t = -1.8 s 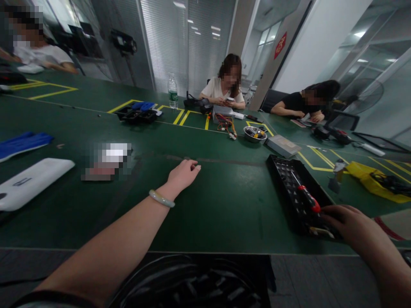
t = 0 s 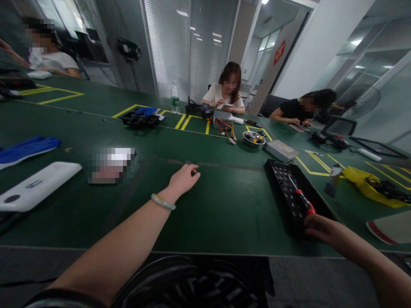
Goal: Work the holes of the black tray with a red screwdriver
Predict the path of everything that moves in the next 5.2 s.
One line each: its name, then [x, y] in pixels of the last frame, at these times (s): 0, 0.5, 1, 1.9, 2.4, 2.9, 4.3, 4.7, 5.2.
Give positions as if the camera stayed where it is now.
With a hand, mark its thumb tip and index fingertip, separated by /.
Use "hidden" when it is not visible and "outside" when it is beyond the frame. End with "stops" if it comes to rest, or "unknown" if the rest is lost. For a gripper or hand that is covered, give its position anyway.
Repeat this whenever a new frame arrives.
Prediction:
small yellow circuit board: hidden hidden hidden [312, 233] [313, 234] [311, 233] [293, 206] stops
right hand: [303, 229]/[303, 228] [300, 224]/[303, 231] [304, 227]/[303, 228] [320, 229]/[321, 234] [315, 229]/[313, 233] [314, 228]/[314, 233] [300, 225]/[306, 233] [315, 203]/[318, 199] [312, 203]/[317, 204]

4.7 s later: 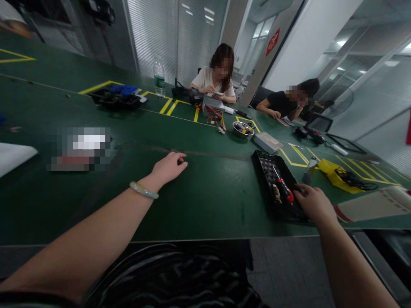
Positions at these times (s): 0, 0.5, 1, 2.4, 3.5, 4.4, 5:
black plastic tray: [281, 186] [282, 187] [236, 174] [195, 175] stops
red and black screwdriver: [284, 186] [284, 186] [284, 186] [213, 157] [205, 166] stops
small yellow circuit board: [276, 193] [276, 193] [276, 193] [187, 184] [192, 182] [187, 181] [193, 212]
left hand: [186, 162]/[185, 157] [186, 162]/[185, 156] [183, 152]/[184, 156] [195, 178]/[188, 177] [191, 180]/[195, 176] [185, 154]/[186, 147] [185, 156]/[186, 150]
right hand: [294, 190]/[297, 187] [292, 191]/[296, 191] [255, 177]/[256, 186] [214, 162]/[208, 151] [202, 174]/[199, 172] [199, 178]/[198, 177] [206, 200]/[202, 200]

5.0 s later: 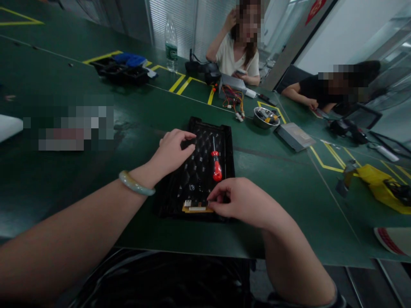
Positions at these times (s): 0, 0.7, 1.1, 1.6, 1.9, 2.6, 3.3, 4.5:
small yellow circuit board: [198, 206] [190, 215] [189, 214] [188, 215] [187, 215] [187, 214] [200, 187] [188, 212]
right hand: [212, 206]/[208, 204] [192, 216]/[192, 209] [194, 212]/[195, 211] [193, 213]/[195, 213] [191, 213]/[195, 214] [192, 213]/[194, 214] [201, 188]/[199, 170] [196, 208]/[197, 211]

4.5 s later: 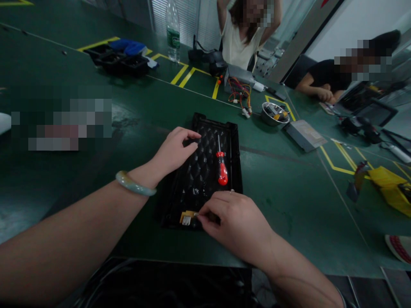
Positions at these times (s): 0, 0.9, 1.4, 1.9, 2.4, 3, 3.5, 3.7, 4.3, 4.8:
red and black screwdriver: [222, 163] [222, 163] [222, 163] [222, 163] [222, 163] [231, 160] [271, 172] [264, 173] [261, 170] [258, 168]
left hand: [195, 144]/[199, 138] [195, 144]/[199, 138] [195, 144]/[199, 138] [196, 146]/[199, 140] [203, 181]/[204, 182] [201, 175]/[199, 176] [199, 169]/[199, 169] [191, 181]/[194, 181] [181, 206]/[178, 210] [182, 205]/[180, 209]
right hand: [201, 215]/[201, 219] [197, 218]/[199, 220] [196, 218]/[198, 219] [201, 218]/[200, 218] [229, 176]/[212, 168] [232, 165]/[228, 148] [282, 183]/[284, 155] [272, 181]/[274, 153] [268, 177]/[266, 151] [257, 176]/[262, 151]

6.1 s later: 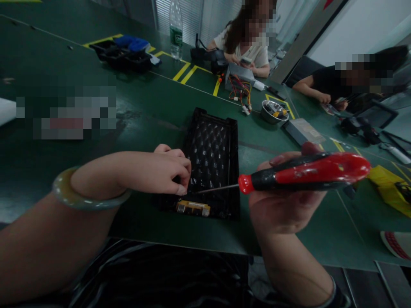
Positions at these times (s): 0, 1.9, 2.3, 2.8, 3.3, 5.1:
red and black screwdriver: [286, 176] hidden [267, 153] [252, 151] [261, 155] hidden
left hand: [184, 190]/[181, 192] [181, 191]/[180, 194] [181, 191]/[178, 193] [193, 173]/[190, 173] [193, 169]/[195, 169] [208, 197]/[209, 200]

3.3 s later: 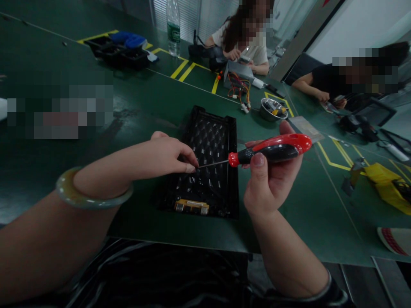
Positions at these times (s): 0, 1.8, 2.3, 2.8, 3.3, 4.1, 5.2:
red and black screwdriver: [260, 153] hidden [261, 167] [257, 160] [255, 154] [292, 158] [292, 163]
left hand: [192, 168]/[194, 167] [207, 196]/[208, 198] [205, 193]/[207, 197] [205, 196]/[207, 201] [208, 183]/[210, 187] [212, 180]/[214, 178] [212, 201]/[210, 204]

